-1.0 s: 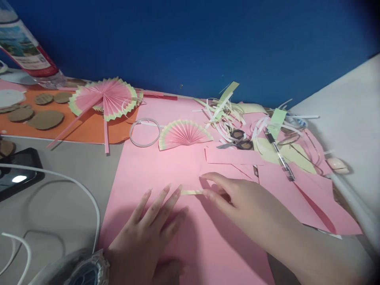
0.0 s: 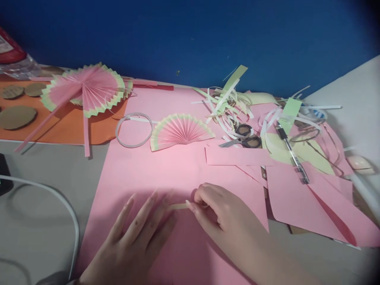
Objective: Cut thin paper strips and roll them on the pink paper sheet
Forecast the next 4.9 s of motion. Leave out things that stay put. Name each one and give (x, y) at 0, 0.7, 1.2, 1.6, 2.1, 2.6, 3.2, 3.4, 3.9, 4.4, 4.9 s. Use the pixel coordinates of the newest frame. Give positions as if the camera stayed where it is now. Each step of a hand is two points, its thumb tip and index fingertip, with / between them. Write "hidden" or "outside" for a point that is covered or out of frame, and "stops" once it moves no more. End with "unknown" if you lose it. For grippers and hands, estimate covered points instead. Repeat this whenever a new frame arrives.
left hand: (168, 251)/(177, 215) (159, 245)/(178, 221) (159, 247)/(176, 217) (159, 246)/(174, 214) (169, 258)/(171, 212) (178, 272)/(174, 210) outside/(176, 217) outside/(174, 214) outside/(173, 215) (181, 281)/(174, 214) (181, 284)/(175, 214)
right hand: (195, 201)/(203, 212) (198, 197)/(200, 207) (194, 197)/(201, 210) (194, 198)/(200, 209) (193, 195)/(198, 205) (195, 198)/(197, 207) (195, 198)/(198, 208) stops

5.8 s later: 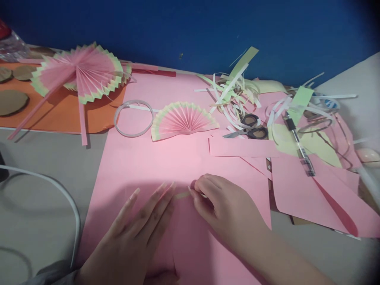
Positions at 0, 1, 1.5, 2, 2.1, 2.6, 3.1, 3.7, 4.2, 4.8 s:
pale yellow paper strip: (182, 195) (177, 197) (188, 193) (197, 192) (196, 193) (191, 196) (189, 195) (189, 195) (191, 195) (195, 198)
small pink paper sheet: (213, 245) (213, 245) (214, 244) (221, 237) (221, 237) (215, 242) (213, 240) (212, 240) (210, 240) (213, 239)
left hand: (182, 266)/(175, 204) (163, 268)/(168, 205) (191, 269)/(190, 199) (195, 270)/(189, 196) (195, 268)/(189, 196) (193, 268)/(187, 205) (189, 268)/(184, 203) (190, 269)/(185, 202) (189, 264)/(192, 198) (186, 269)/(184, 207)
right hand: (197, 190)/(204, 203) (195, 188)/(204, 201) (195, 190)/(203, 203) (215, 187)/(222, 192) (216, 189)/(222, 196) (204, 192)/(216, 206) (204, 190)/(216, 204) (202, 190)/(211, 203) (204, 191)/(207, 201) (215, 187)/(224, 198)

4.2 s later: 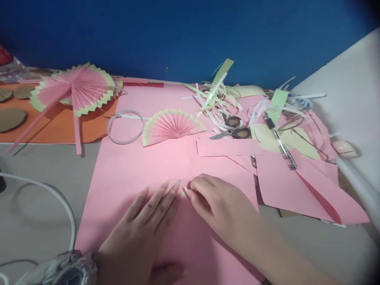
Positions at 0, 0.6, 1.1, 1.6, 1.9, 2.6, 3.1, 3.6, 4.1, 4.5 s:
small pink paper sheet: (203, 238) (209, 241) (207, 240) (206, 238) (207, 238) (206, 238) (206, 238) (206, 241) (206, 244) (197, 247)
left hand: (182, 261)/(182, 197) (179, 267)/(175, 207) (184, 270)/(180, 206) (186, 273)/(181, 211) (186, 268)/(189, 218) (185, 262)/(188, 215) (184, 263)/(188, 217) (186, 267)/(188, 216) outside/(177, 226) (179, 257)/(179, 200)
right hand: (193, 190)/(197, 199) (201, 185)/(211, 195) (200, 188)/(211, 199) (200, 186)/(210, 197) (202, 187)/(209, 197) (202, 185)/(207, 195) (200, 186)/(204, 195) (201, 186)/(206, 196) (194, 188)/(202, 198) (186, 186)/(189, 200)

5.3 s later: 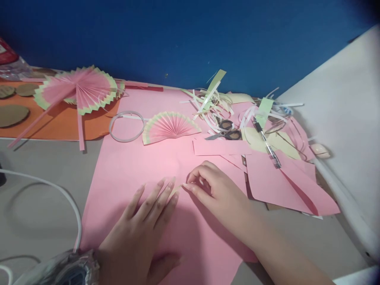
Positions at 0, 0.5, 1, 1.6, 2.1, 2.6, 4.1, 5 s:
pale yellow paper strip: (177, 190) (177, 187) (178, 185) (177, 185) (177, 185) (179, 182) (181, 182) (170, 198)
left hand: (182, 252)/(180, 195) (183, 254)/(180, 196) (178, 240)/(183, 207) (176, 237)/(183, 204) (175, 238)/(181, 204) (176, 242)/(182, 203) (176, 246)/(179, 205) (166, 211)/(167, 189)
right hand: (191, 181)/(193, 186) (191, 177)/(192, 184) (190, 177)/(193, 182) (189, 176)/(190, 182) (190, 175)/(191, 182) (189, 176)/(190, 182) (186, 172)/(192, 174) (181, 193)/(187, 193)

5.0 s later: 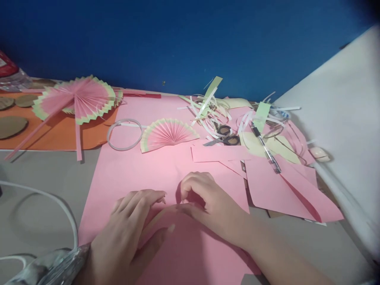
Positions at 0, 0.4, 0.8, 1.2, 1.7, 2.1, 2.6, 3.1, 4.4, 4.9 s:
pale yellow paper strip: (168, 209) (170, 212) (171, 213) (177, 203) (185, 158) (157, 180) (153, 180) (159, 180) stops
small pink paper sheet: (195, 241) (197, 245) (196, 247) (198, 239) (202, 216) (168, 222) (162, 222) stops
left hand: (164, 222)/(165, 199) (164, 217)/(157, 236) (166, 218)/(164, 232) (161, 220)/(168, 226) (117, 223)/(137, 220) (164, 232)/(173, 197) (170, 229)/(168, 192) (171, 231)/(171, 192) (173, 241)/(177, 199) (125, 194)/(147, 169)
right hand: (179, 202)/(185, 203) (177, 195)/(178, 205) (180, 198)/(178, 202) (205, 172)/(205, 181) (224, 151)/(223, 159) (197, 174)/(194, 182) (192, 181)/(182, 169) (178, 203)/(174, 166) unknown

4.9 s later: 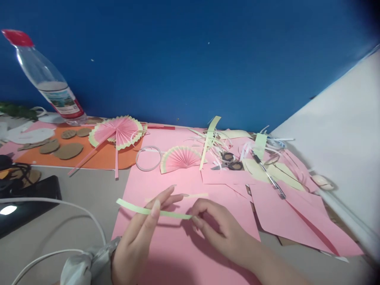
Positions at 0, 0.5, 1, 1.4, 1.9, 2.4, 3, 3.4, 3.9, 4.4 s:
light green paper strip: (153, 212) (185, 193) (176, 211) (188, 210) (191, 209) (193, 210) stops
left hand: (158, 204)/(171, 186) (156, 194)/(168, 186) (187, 243)/(188, 254) (190, 247)/(188, 257) (184, 240)/(185, 253) (190, 245)/(189, 257) (183, 239)/(183, 257) (184, 240)/(182, 257) (178, 245)/(177, 257) (186, 246)/(185, 255)
right hand: (195, 216)/(194, 227) (223, 182)/(222, 187) (199, 237)/(193, 238) (196, 241)/(197, 248) (194, 238)/(193, 241) (196, 241)/(204, 250) (197, 238)/(201, 243) (197, 238)/(200, 245) (199, 240)/(198, 250) (196, 245)/(197, 253)

